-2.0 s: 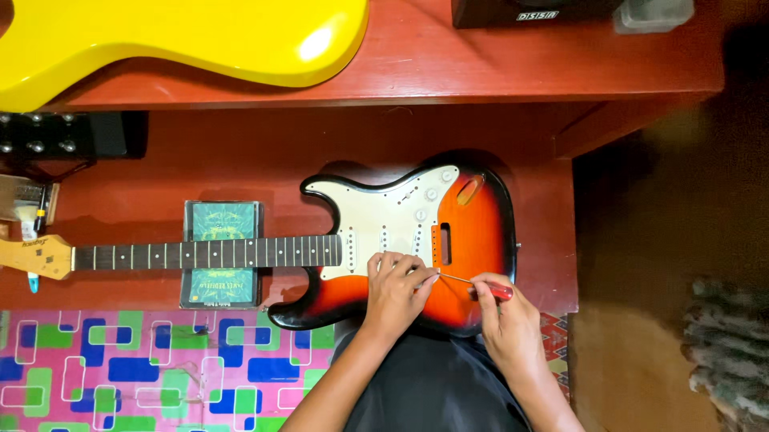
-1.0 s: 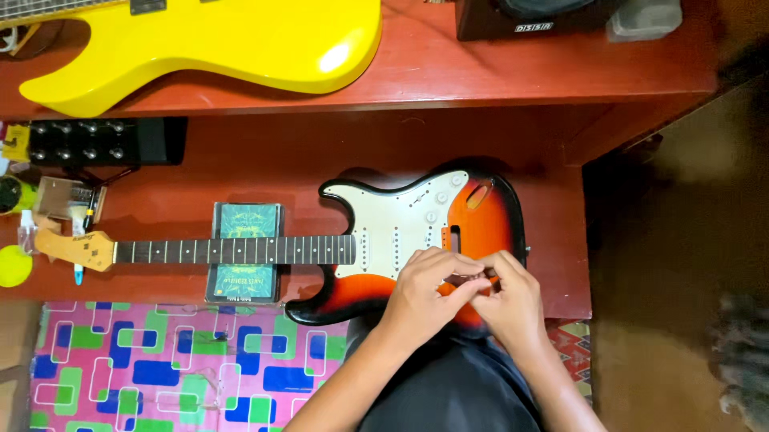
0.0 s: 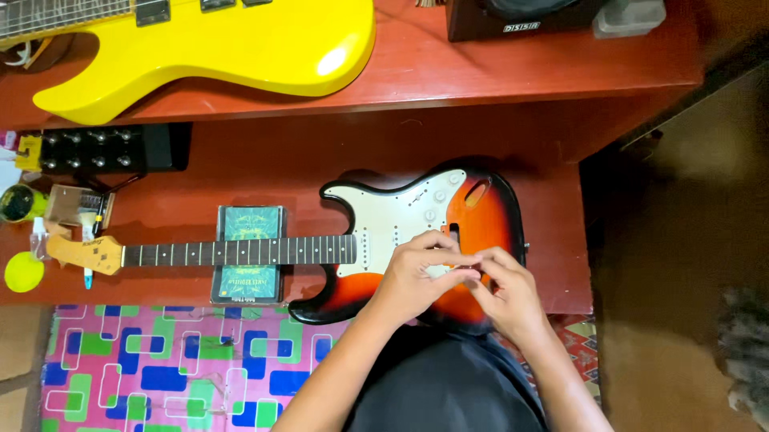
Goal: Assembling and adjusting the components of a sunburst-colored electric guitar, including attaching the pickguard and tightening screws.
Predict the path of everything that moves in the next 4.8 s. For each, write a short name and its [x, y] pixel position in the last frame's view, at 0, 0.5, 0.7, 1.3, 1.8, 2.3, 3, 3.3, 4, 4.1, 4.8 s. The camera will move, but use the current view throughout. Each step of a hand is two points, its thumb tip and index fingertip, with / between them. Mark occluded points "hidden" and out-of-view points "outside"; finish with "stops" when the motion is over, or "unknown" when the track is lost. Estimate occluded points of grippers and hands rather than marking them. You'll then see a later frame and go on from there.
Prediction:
red-handled screwdriver: [470, 266] [468, 253] [470, 261] [478, 276] [206, 283] [202, 279] [208, 285] [207, 287] [286, 278] [288, 278] [262, 266]
small pickguard screw: hidden hidden hidden hidden hidden hidden hidden [254, 233] [321, 205] stops
left hand: [474, 274]/[478, 262] [464, 259]/[471, 247] [478, 279]/[481, 250] [479, 281]/[484, 270] [236, 281]/[230, 248] [228, 279]/[229, 247] [232, 286]/[220, 245] [223, 284]/[221, 255] [297, 278]/[300, 256] [297, 277]/[300, 259] [256, 275]/[264, 265]
right hand: [470, 278]/[470, 278] [468, 267]/[466, 256] [474, 272]/[478, 262] [494, 281]/[488, 288] [306, 292]/[302, 229] [312, 278]/[320, 245] [241, 246]/[254, 232] [252, 238]/[259, 234] [319, 206]/[330, 208] [321, 207]/[332, 207] [328, 196]/[328, 203]

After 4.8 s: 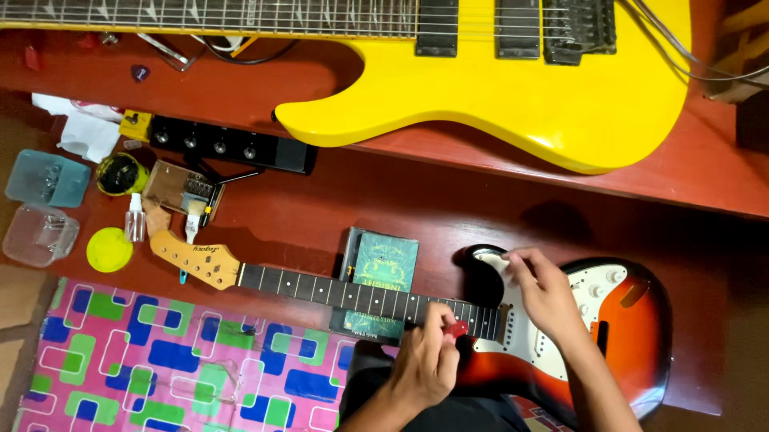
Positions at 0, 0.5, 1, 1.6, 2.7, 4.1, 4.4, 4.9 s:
red-handled screwdriver: [452, 329] [554, 334] [539, 291] [534, 283] [532, 264] [537, 254] stops
left hand: [446, 338]/[452, 327] [530, 314]/[527, 309] [482, 262]/[483, 254] [477, 260]/[481, 255] [539, 266]/[549, 256] [538, 254]/[550, 246] [541, 268]/[540, 258] [538, 260]/[545, 248]
right hand: [515, 259]/[504, 262] [551, 330]/[542, 325] [531, 288]/[537, 289] [526, 282]/[534, 283] [512, 260]/[520, 266] [522, 256]/[524, 261] [519, 264]/[520, 257] [519, 263]/[518, 262]

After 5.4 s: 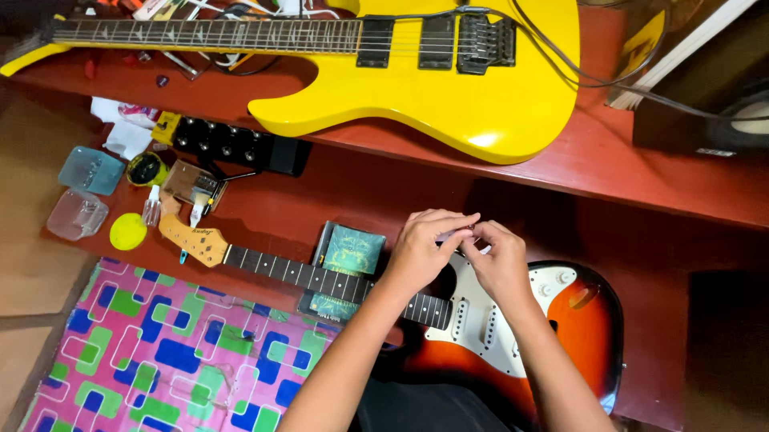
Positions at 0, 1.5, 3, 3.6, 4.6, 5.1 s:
red-handled screwdriver: [470, 228] [280, 233] [329, 252] [334, 296] [468, 360] [456, 356]
small pickguard screw: hidden [355, 247] [421, 325] [401, 315] [424, 337] [424, 337]
left hand: [467, 233]/[476, 218] [290, 234]/[300, 220] [332, 250]/[342, 247] [325, 287]/[350, 256] [423, 341]/[423, 334] [421, 342]/[423, 336]
right hand: [466, 236]/[466, 240] [355, 254]/[357, 250] [417, 330]/[419, 337] [391, 350]/[400, 325] [463, 358]/[457, 354] [450, 352]/[449, 354]

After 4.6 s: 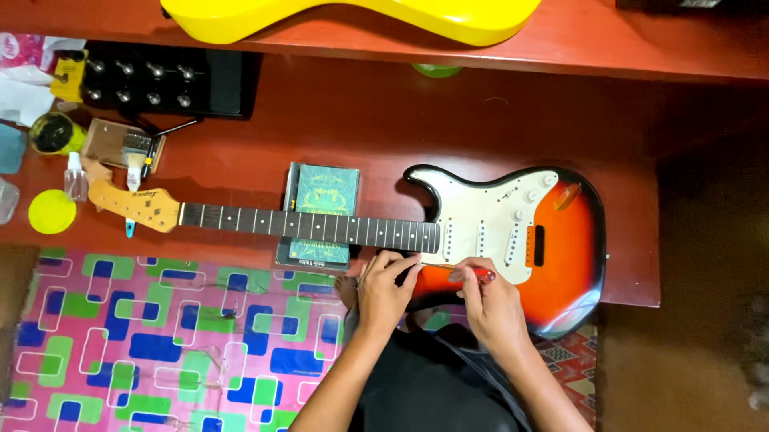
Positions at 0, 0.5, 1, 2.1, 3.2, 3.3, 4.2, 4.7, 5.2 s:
red-handled screwdriver: [471, 272] [459, 270] [446, 264] [441, 245] [438, 236] [443, 240] [436, 241] [437, 235] [447, 249]
left hand: [419, 268]/[419, 260] [417, 270]/[419, 264] [446, 275]/[447, 266] [449, 250]/[455, 234] [434, 241]/[439, 219] [433, 253]/[443, 233] [440, 253]/[441, 236] [329, 193]/[340, 181] [315, 189]/[317, 186]
right hand: [467, 271]/[458, 270] [452, 266]/[451, 270] [449, 260]/[455, 268] [436, 263]/[432, 248] [459, 276]/[439, 237] [454, 256]/[454, 257] [447, 253]/[451, 242] [419, 244]/[430, 237] [382, 267]/[386, 211]

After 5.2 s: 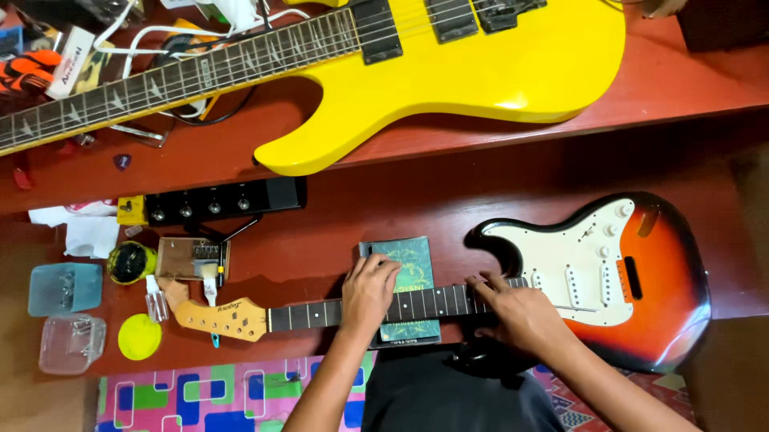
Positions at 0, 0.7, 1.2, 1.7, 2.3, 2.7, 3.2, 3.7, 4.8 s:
red-handled screwdriver: [547, 306] [536, 292] [605, 273] [672, 217] outside [747, 207] [727, 207] stops
small pickguard screw: hidden [384, 272] [534, 262] [647, 206] [642, 212] stops
left hand: [397, 270]/[398, 265] [382, 280]/[382, 278] [532, 264]/[534, 260] [644, 211]/[646, 208] [641, 218]/[640, 210] [639, 218]/[638, 210] [639, 216]/[636, 209] [638, 219]/[637, 212] [634, 219]/[635, 217]
right hand: [481, 334]/[470, 276] [472, 322]/[476, 290] [597, 273]/[588, 251] [667, 216]/[655, 208] outside/[756, 190] [751, 198]/[728, 204] [733, 201]/[714, 204] [734, 205]/[718, 208] [731, 197]/[717, 204]

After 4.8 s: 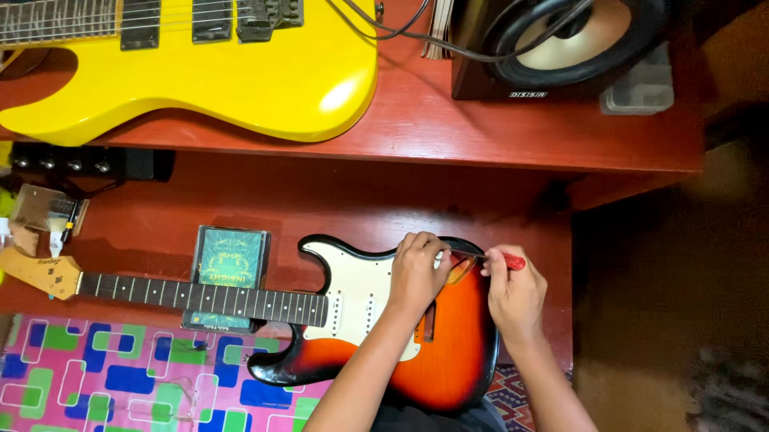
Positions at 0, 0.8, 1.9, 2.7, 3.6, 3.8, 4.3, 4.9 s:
red-handled screwdriver: [495, 258] [500, 253] [495, 261] [483, 257] [473, 238] [472, 235] [473, 232] [468, 240]
left hand: [445, 255]/[446, 253] [443, 252]/[447, 249] [440, 259]/[441, 246] [489, 259]/[494, 251] [483, 249]/[483, 232] [479, 244]/[485, 226] [482, 245]/[488, 219] [478, 250]/[476, 237]
right hand: [497, 250]/[488, 254] [501, 244]/[492, 249] [496, 254]/[489, 254] [467, 255]/[467, 259] [471, 247]/[483, 242] [474, 248]/[472, 247] [476, 241]/[484, 249] [464, 246]/[480, 247]

